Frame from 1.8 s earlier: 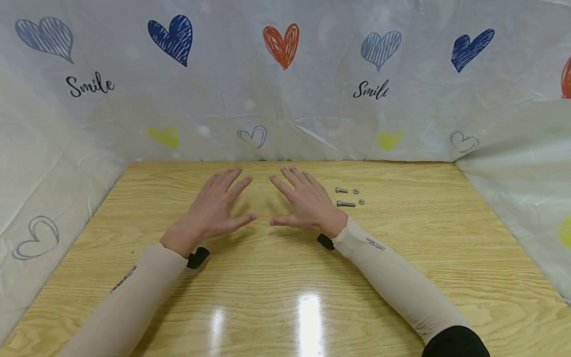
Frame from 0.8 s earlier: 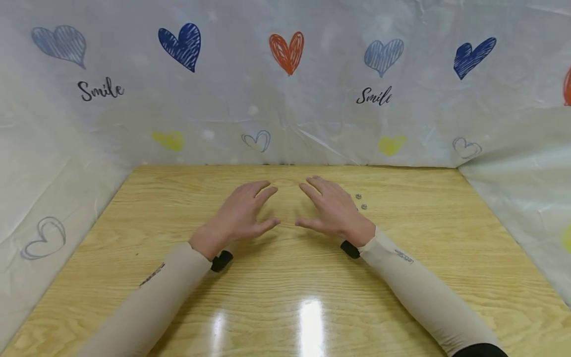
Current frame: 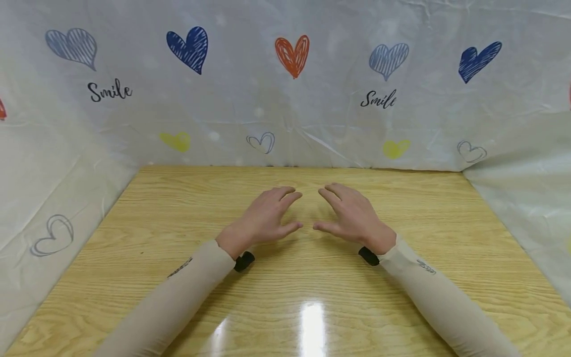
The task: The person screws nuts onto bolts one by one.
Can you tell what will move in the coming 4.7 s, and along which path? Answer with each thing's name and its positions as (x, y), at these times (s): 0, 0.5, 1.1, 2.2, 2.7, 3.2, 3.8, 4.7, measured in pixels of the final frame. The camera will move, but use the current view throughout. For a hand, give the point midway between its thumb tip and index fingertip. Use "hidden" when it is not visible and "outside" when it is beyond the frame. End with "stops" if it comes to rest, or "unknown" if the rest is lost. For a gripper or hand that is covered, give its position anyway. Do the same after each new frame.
left hand: (285, 208) (297, 209) (308, 211) (324, 210) (328, 210) stops
right hand: (300, 208) (309, 210) (323, 209) (341, 205) (344, 204) (347, 207) stops

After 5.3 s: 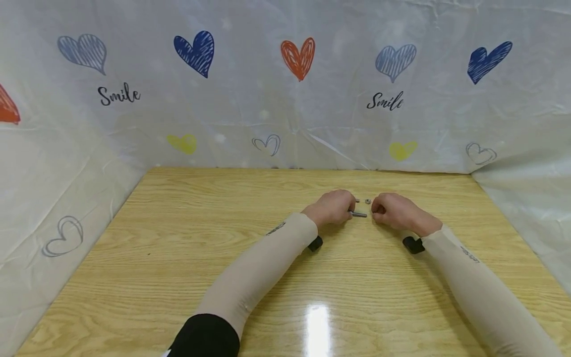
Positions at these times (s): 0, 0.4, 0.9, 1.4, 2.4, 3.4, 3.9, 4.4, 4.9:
long silver bolt: (358, 214) (357, 215) (350, 215) (345, 216) (327, 217) (317, 213) (315, 208) stops
silver hex nut: (373, 212) (373, 212) (370, 212) (364, 215) (343, 215) (330, 213) (327, 209) (325, 206) (324, 204)
left hand: (332, 215) (331, 214) (325, 211) (320, 214) (303, 216) (294, 212) (292, 208) stops
right hand: (353, 214) (352, 211) (350, 212) (344, 214) (325, 214) (312, 213) (309, 206) stops

